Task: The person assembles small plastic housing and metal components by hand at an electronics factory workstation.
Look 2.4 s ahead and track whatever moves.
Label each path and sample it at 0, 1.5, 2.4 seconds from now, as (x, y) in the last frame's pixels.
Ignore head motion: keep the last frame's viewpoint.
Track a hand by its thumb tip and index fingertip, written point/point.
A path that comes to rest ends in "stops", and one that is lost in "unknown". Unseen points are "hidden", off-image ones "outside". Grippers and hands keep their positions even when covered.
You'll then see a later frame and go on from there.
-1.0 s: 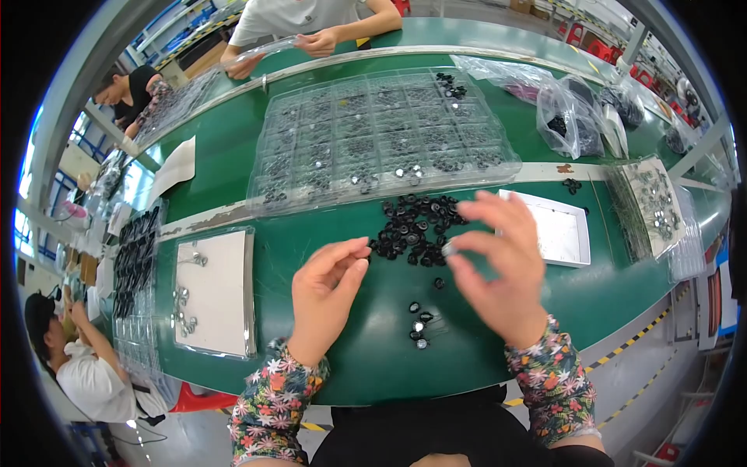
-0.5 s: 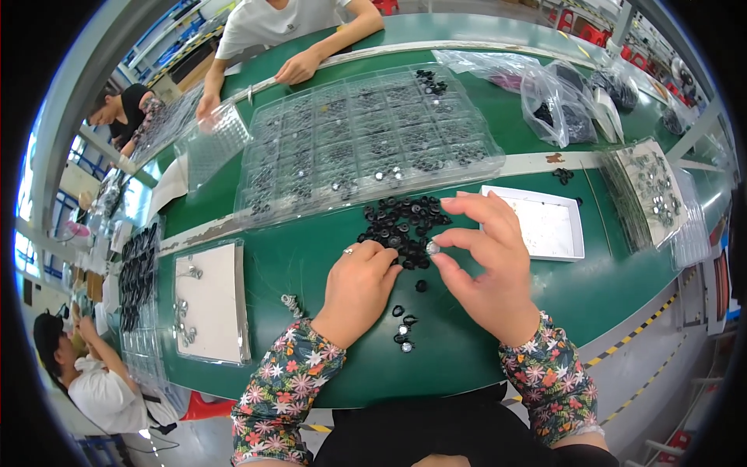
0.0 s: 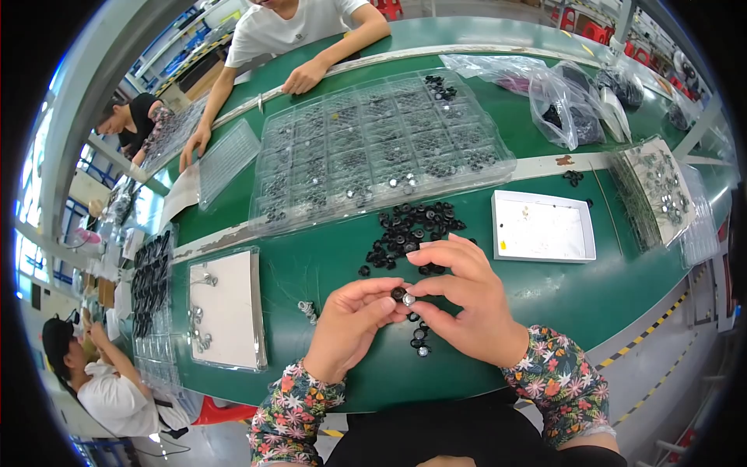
small black plastic housing: (398, 294) (403, 305) (408, 309)
left hand: (392, 301)/(402, 281) (401, 320)/(406, 299) (406, 322)/(413, 301)

